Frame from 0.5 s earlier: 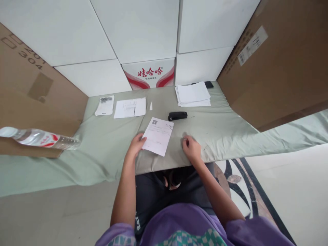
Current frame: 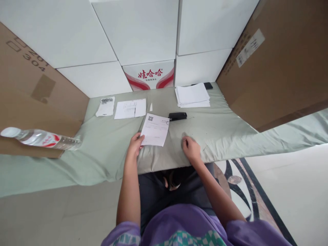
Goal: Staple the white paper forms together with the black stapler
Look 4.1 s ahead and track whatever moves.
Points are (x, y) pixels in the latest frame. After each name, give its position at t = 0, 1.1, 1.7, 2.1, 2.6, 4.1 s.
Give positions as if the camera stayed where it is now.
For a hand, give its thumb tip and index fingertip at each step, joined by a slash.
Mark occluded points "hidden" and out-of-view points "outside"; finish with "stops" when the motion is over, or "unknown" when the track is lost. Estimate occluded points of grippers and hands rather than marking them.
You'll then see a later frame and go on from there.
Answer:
right hand: (185, 141)/(183, 139) (168, 108)/(167, 110) (167, 109)/(166, 111) (167, 111)/(166, 114) (167, 109)/(167, 110) unknown

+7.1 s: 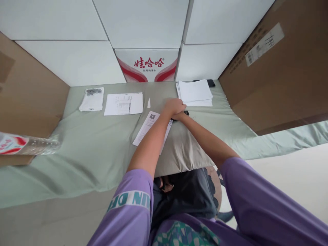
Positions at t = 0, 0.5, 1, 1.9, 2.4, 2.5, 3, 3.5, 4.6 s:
white paper form with QR code: (150, 130) (150, 130) (150, 130) (163, 150) (201, 105) (207, 91) (197, 90) stops
left hand: (183, 106)/(181, 108) (180, 104)/(179, 109) (177, 101)/(180, 101) (168, 131)/(165, 132) (148, 137)/(147, 132) (148, 137)/(147, 132) (148, 136)/(148, 132) (147, 136)/(146, 132) (132, 109)/(132, 111)

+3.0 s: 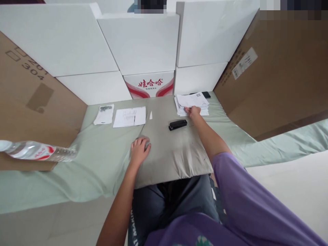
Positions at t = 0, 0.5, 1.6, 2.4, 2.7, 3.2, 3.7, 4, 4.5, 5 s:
white paper forms with printed table: (130, 117) (130, 117) (130, 116) (138, 124) (142, 124) (158, 110) (157, 111) (157, 111) (142, 121) (138, 120)
left hand: (150, 145)/(149, 141) (149, 145)/(148, 141) (136, 121)/(137, 123) (136, 124)/(136, 122) (144, 129)/(143, 123) (141, 124)/(141, 119) (136, 122)/(136, 123) (130, 123)/(122, 121) (125, 130)/(118, 127) (124, 127)/(119, 122)
right hand: (191, 109)/(193, 106) (192, 106)/(193, 105) (167, 173)/(169, 176) (147, 127)/(148, 125) (145, 128)/(145, 129) (158, 120)/(159, 117) (160, 120)/(162, 117) (160, 120)/(162, 117) (153, 122)/(153, 121) (152, 121)/(152, 119)

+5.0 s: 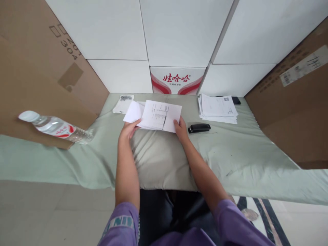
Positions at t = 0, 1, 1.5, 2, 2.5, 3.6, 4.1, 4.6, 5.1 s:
white paper forms with printed table: (158, 115) (159, 115) (172, 130) (179, 130) (182, 129) (176, 145) (168, 138) (173, 139) (173, 140)
left hand: (142, 120)/(138, 114) (146, 117)/(143, 110) (161, 125)/(158, 114) (168, 126)/(168, 122) (172, 127)/(171, 124) (172, 137)/(173, 133) (168, 135)/(168, 132) (172, 136)/(172, 133) (172, 136)/(173, 133)
right hand: (174, 119)/(173, 117) (174, 119)/(173, 117) (185, 132)/(183, 131) (191, 135)/(189, 132) (193, 134)/(189, 132) (195, 138)/(196, 137) (219, 129)/(220, 129) (216, 128)/(218, 127) (197, 110)/(196, 115)

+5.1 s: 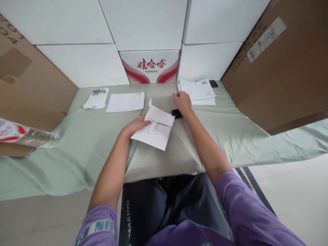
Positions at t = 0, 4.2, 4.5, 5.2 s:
white paper forms with printed table: (155, 128) (158, 135) (158, 135) (159, 139)
black stapler: (178, 113) (184, 113) (185, 114) (182, 115)
left hand: (153, 123)/(154, 121) (181, 107)/(180, 111) (181, 104)/(183, 107) (162, 120)/(164, 119)

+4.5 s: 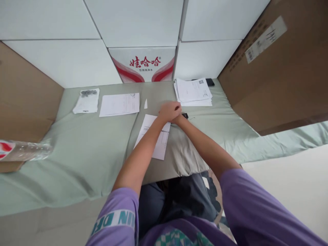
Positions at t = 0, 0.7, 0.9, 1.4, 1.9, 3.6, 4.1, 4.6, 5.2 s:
white paper forms with printed table: (155, 138) (156, 142) (157, 147) (164, 155) (182, 175) (197, 87) stops
left hand: (178, 108)/(180, 110) (159, 124)/(161, 122) (157, 128)/(157, 124) (161, 132)/(160, 132) (181, 150)/(177, 148) (143, 159)/(141, 151) (143, 159)/(141, 151) (143, 159)/(140, 152) (138, 110)/(136, 106)
right hand: (165, 113)/(163, 113) (165, 108)/(166, 111) (165, 106)/(165, 110) (191, 153)/(197, 162) (204, 186)/(203, 192) (191, 97)/(192, 95) (194, 90)/(192, 93) (201, 110)/(202, 114) (191, 127)/(191, 130)

